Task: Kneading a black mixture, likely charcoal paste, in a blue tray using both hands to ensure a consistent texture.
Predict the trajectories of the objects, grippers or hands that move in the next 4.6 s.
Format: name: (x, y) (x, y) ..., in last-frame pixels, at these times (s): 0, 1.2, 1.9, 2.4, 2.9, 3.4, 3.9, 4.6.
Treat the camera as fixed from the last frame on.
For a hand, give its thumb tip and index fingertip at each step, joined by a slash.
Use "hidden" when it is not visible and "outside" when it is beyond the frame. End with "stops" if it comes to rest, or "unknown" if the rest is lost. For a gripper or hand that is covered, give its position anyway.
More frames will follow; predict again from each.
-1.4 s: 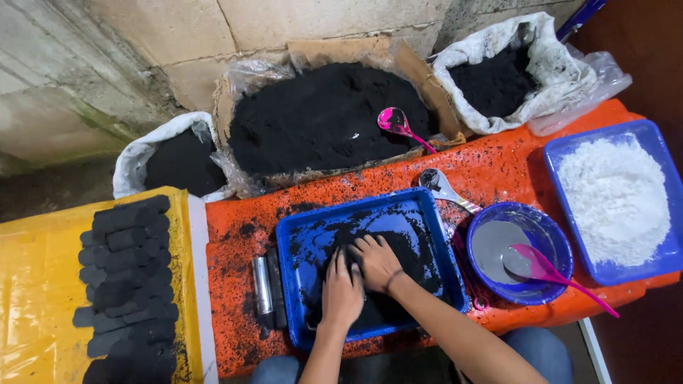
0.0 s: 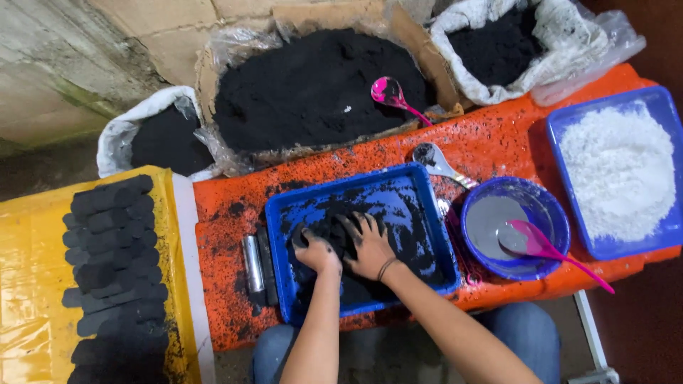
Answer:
black charcoal paste: (347, 247) (350, 251) (360, 251) (357, 244) (357, 251) (355, 253) (359, 253) (352, 251)
left hand: (305, 222)/(295, 232) (328, 233)/(317, 225) (340, 226)/(334, 211) (341, 232)/(329, 212) (342, 250)/(334, 228) (318, 236)/(313, 232) (329, 242)/(332, 229) (330, 238)/(326, 239)
right hand: (342, 260)/(343, 221) (352, 251)/(350, 228) (346, 247)/(340, 232) (354, 255)/(354, 221) (359, 244)/(359, 236) (338, 230)/(335, 221) (374, 229)/(375, 224) (353, 282)/(345, 254)

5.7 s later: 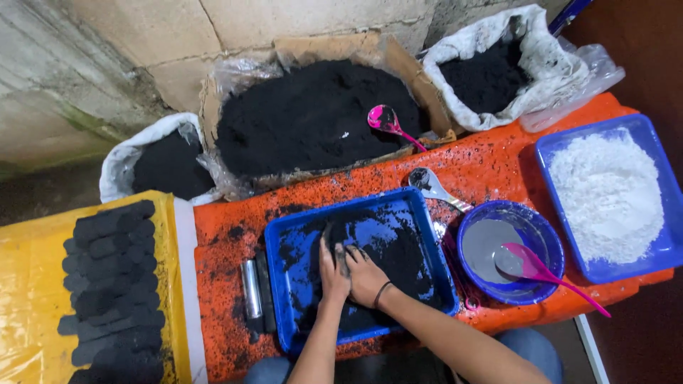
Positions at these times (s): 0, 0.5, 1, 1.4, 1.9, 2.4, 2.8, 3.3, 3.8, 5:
left hand: (336, 239)/(327, 225) (346, 260)/(338, 246) (358, 276)/(332, 257) (353, 261)/(338, 237) (335, 242)/(342, 233) (329, 242)/(317, 229) (332, 239)/(337, 228) (340, 237)/(337, 247) (330, 234)/(327, 241) (351, 271)/(336, 237)
right hand: (341, 288)/(341, 261) (347, 300)/(342, 252) (359, 300)/(368, 239) (345, 302)/(348, 244) (336, 265)/(336, 249) (356, 273)/(373, 231) (345, 243)/(338, 225) (353, 273)/(348, 253) (351, 267)/(349, 250) (345, 274)/(339, 243)

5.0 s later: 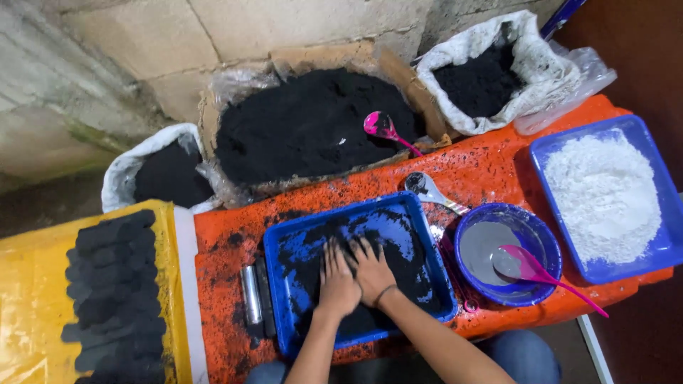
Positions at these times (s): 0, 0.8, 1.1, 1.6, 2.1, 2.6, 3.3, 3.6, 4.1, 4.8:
left hand: (351, 277)/(335, 243) (357, 257)/(348, 238) (349, 248)/(346, 236) (323, 268)/(315, 257) (330, 246)/(321, 233) (334, 249)/(332, 237) (328, 249)/(328, 235) (343, 252)/(352, 240) (320, 256)/(321, 245) (325, 254)/(329, 239)
right hand: (345, 280)/(339, 249) (353, 321)/(358, 271) (346, 296)/(348, 260) (346, 263)/(346, 247) (349, 252)/(351, 222) (335, 289)/(335, 250) (350, 282)/(342, 254) (358, 303)/(349, 274) (347, 266)/(337, 250) (337, 275)/(337, 262)

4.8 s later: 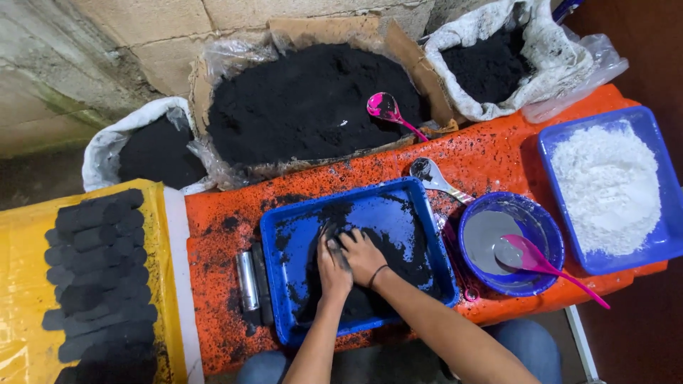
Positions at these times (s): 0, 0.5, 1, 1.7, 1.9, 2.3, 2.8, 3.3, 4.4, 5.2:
left hand: (327, 240)/(330, 224) (328, 268)/(307, 253) (343, 294)/(307, 283) (341, 284)/(336, 260) (344, 309)/(316, 259) (339, 300)/(323, 249) (330, 277)/(333, 245) (351, 299)/(355, 248) (353, 275)/(343, 239) (334, 244)/(322, 221)
right hand: (336, 261)/(336, 248) (361, 291)/(361, 235) (387, 302)/(417, 275) (357, 284)/(359, 251) (359, 320)/(365, 242) (343, 298)/(325, 237) (360, 270)/(353, 246) (355, 299)/(354, 249) (355, 299)/(342, 242) (349, 277)/(349, 247)

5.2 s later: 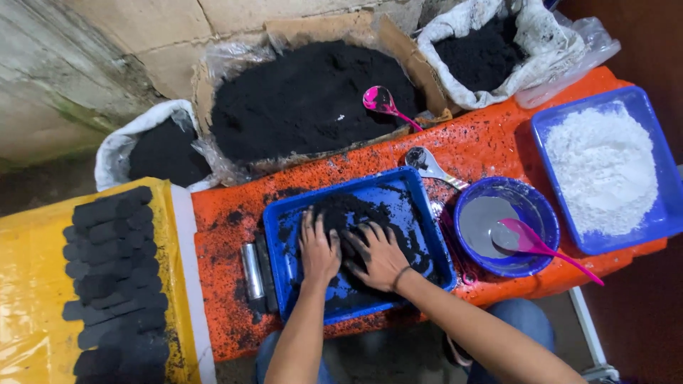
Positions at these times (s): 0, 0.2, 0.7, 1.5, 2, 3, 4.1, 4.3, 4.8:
left hand: (333, 233)/(322, 213) (336, 229)/(330, 213) (342, 227)/(339, 214) (339, 234)/(331, 220) (338, 233)/(326, 224) (330, 232)/(326, 220) (337, 234)/(332, 233) (337, 238)/(327, 230) (332, 236)/(326, 232)
right hand: (349, 265)/(349, 236) (351, 254)/(354, 222) (330, 285)/(329, 233) (362, 256)/(361, 227) (344, 271)/(333, 226) (351, 279)/(354, 219) (376, 242)/(381, 237) (373, 240)/(374, 236) (392, 231)/(390, 229)

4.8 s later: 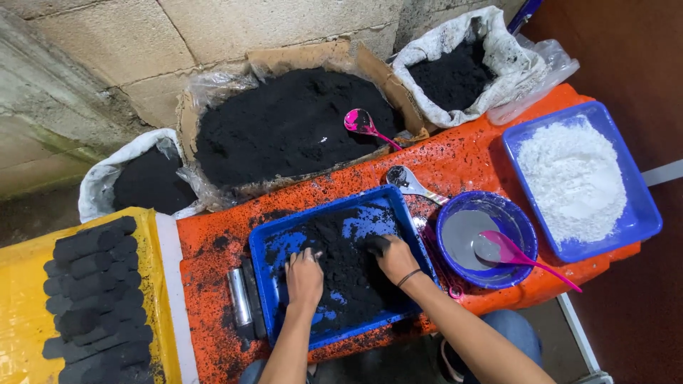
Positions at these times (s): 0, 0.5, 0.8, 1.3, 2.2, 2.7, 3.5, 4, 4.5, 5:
left hand: (318, 256)/(313, 252) (323, 257)/(323, 252) (325, 271)/(324, 267) (335, 286)/(336, 285) (330, 267)/(327, 251) (330, 263)/(323, 262) (321, 280)/(301, 264) (319, 246)/(316, 233) (338, 264)/(317, 249) (333, 264)/(322, 246)
right hand: (376, 248)/(375, 246) (377, 252)/(381, 255) (366, 248)/(371, 249) (369, 253)/(357, 240) (350, 268)/(341, 256) (331, 244)/(332, 231) (369, 247)/(362, 240) (324, 273)/(331, 227) (329, 281)/(321, 256) (345, 273)/(344, 250)

